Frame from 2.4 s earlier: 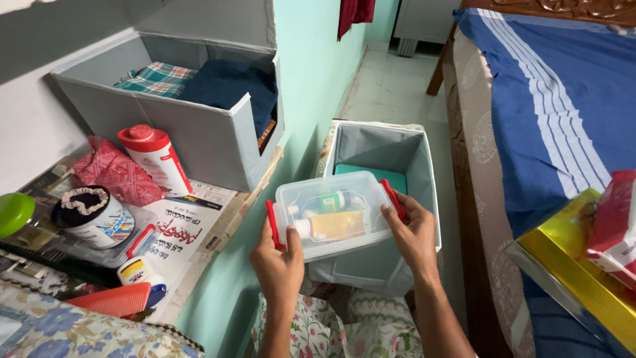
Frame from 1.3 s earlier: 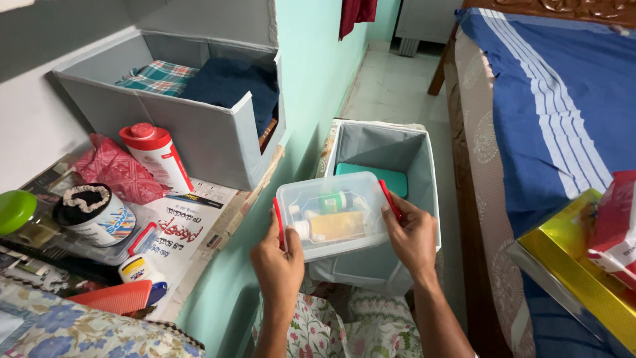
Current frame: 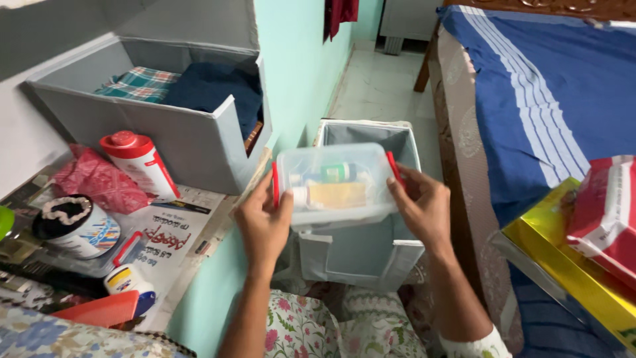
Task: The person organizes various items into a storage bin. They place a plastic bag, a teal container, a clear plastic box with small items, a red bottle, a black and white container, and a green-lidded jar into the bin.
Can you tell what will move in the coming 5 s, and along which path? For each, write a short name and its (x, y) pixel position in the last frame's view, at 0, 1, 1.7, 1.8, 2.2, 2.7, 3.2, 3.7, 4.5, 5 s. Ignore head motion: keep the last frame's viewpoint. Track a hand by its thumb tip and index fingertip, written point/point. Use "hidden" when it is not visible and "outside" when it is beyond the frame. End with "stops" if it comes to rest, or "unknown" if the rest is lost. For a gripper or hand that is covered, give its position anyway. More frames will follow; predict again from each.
clear plastic box with red latches: (334, 184) (373, 175) (359, 202) (355, 201) (350, 207) stops
left hand: (286, 195)/(273, 170) (333, 163)/(326, 151) (362, 236)/(357, 226) (371, 246)/(362, 226) (360, 251)/(348, 224) (357, 242)/(346, 219) (357, 242)/(348, 219) (358, 243)/(347, 220) (358, 250)/(349, 223) (357, 245)/(348, 222)
right hand: (391, 180)/(399, 165) (373, 207)/(359, 141) (369, 228)/(348, 182) (361, 225)/(344, 182) (358, 233)/(343, 197) (356, 232)/(330, 202) (360, 228)/(328, 204) stops

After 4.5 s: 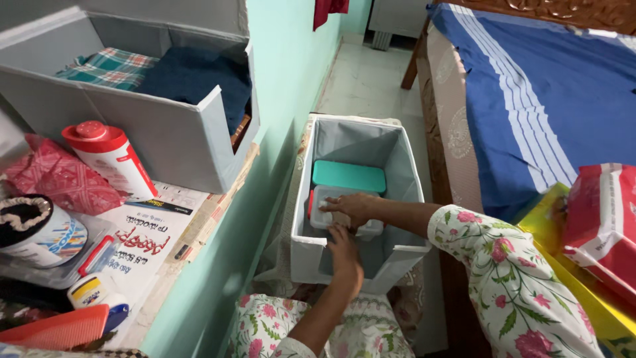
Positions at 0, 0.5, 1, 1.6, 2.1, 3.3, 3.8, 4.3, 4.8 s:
clear plastic box with red latches: (346, 212) (346, 213) (348, 213) (354, 223) (353, 217) (347, 219) stops
left hand: (351, 257)/(342, 228) (350, 251)/(341, 227) (355, 255)/(348, 224) (342, 233)/(343, 210) (321, 226)/(317, 208) (292, 235)/(283, 207) (184, 242)/(157, 218) (157, 209)/(114, 198) (149, 213)/(103, 199)
right hand: (352, 236)/(319, 208) (356, 235)/(321, 208) (356, 231)/(323, 206) (337, 215)/(314, 201) (349, 229)/(334, 194) (299, 213)/(306, 196) (189, 233)/(169, 217) (126, 201)/(140, 164) (105, 194)/(126, 176)

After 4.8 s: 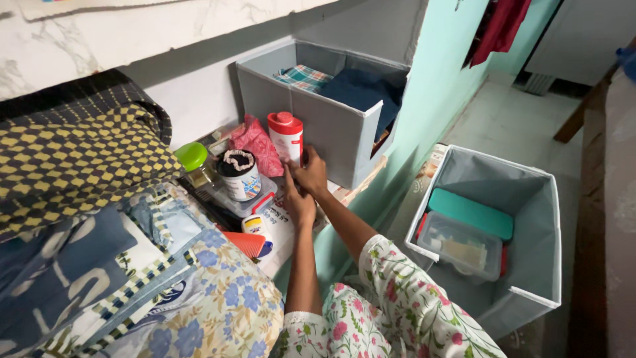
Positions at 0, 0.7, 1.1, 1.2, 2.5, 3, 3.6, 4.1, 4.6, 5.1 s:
red and white powder bottle: (287, 141) (295, 154) (309, 168) (309, 168) (474, 179) (488, 216) (480, 205) (463, 182) (454, 178) (451, 174)
left hand: (307, 184)/(285, 163) (289, 182)/(285, 172) (293, 180)/(291, 174) (294, 181)/(292, 175) (447, 191)/(451, 171) (475, 210)/(477, 187) (465, 204)/(469, 188) (457, 178)/(459, 172) (453, 153)/(456, 164) (450, 145)/(451, 154)
right hand: (287, 161)/(300, 152) (294, 177)/(305, 170) (308, 191)/(320, 180) (311, 186)/(325, 171) (487, 174)/(504, 146) (490, 213)/(512, 193) (477, 197)/(506, 183) (460, 167)/(486, 157) (452, 151)/(482, 152) (447, 148)/(467, 157)

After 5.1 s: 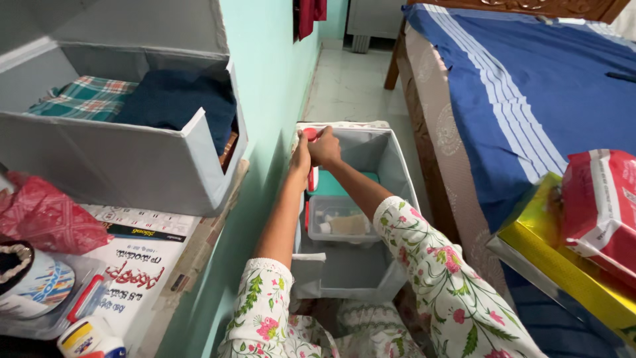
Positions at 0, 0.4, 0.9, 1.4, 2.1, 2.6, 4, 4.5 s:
red and white powder bottle: (312, 159) (310, 161) (299, 169) stops
white jar with black lid: (32, 279) (32, 279) (32, 279) (32, 279) (18, 276) (22, 270) (160, 232) (157, 227)
pale pink scrunchie: (10, 263) (10, 263) (10, 263) (10, 263) (2, 260) (6, 257) (154, 219) (149, 213)
left hand: (300, 132)/(306, 138) (299, 134)/(308, 140) (280, 181)/(274, 161) (135, 285)/(106, 270) (5, 333)/outside (4, 329)/outside (160, 268)/(121, 260) (155, 267)/(121, 257)
right hand: (298, 136)/(321, 137) (302, 141)/(321, 140) (280, 105)/(290, 95) (132, 247)/(125, 232) (19, 310)/(21, 249) outside (136, 264)/(153, 214) (138, 259)/(146, 222)

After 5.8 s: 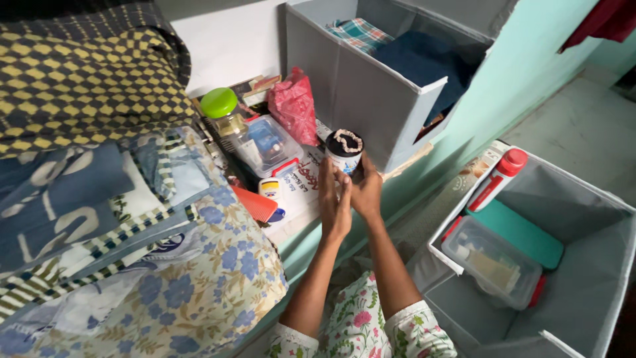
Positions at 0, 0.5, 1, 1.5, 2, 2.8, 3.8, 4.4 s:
white jar with black lid: (344, 153) (344, 154) (343, 154) (341, 153) (341, 154) (386, 173) (563, 188) (532, 216)
pale pink scrunchie: (347, 141) (347, 141) (348, 142) (346, 141) (346, 142) (398, 156) (586, 174) (543, 201)
left hand: (349, 178)/(327, 158) (348, 178)/(327, 158) (346, 179)/(325, 159) (346, 178)/(324, 158) (344, 181)/(325, 161) (369, 206)/(359, 170) (569, 213)/(568, 160) (509, 218)/(511, 210)
right hand: (335, 169)/(352, 147) (335, 170)/(353, 147) (336, 173)/(356, 148) (333, 175)/(354, 149) (334, 177)/(354, 152) (374, 185)/(411, 162) (553, 185)/(595, 182) (524, 211)/(553, 214)

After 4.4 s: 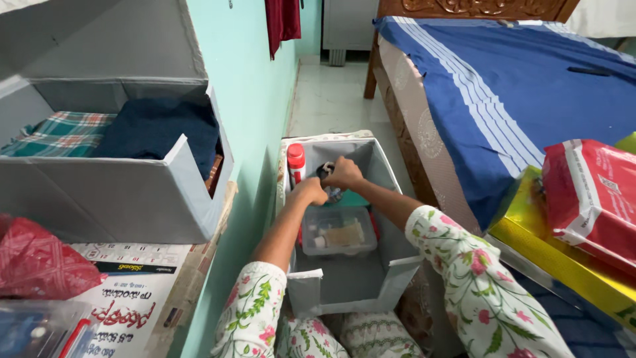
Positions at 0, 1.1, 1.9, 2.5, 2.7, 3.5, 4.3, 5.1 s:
white jar with black lid: (330, 183) (322, 187) (310, 197) stops
pale pink scrunchie: (327, 169) (317, 177) (277, 194) (141, 305) (135, 319) (136, 321) (126, 334) (119, 335)
pink-red plastic bag: (40, 263) (40, 263) (40, 263) (40, 263) (40, 263) (40, 263) (24, 256) (84, 235)
left hand: (319, 196)/(318, 189) (321, 202)/(312, 197) (292, 201)/(259, 175) (139, 311)/(110, 297) (141, 323)/(101, 315) (127, 333)/(100, 318) stops
right hand: (322, 185)/(339, 172) (319, 176)/(327, 175) (279, 176)/(286, 182) (149, 296)/(145, 290) (133, 313)/(133, 311) (133, 309)/(129, 305) (19, 303)/(51, 258) (102, 292)/(121, 243)

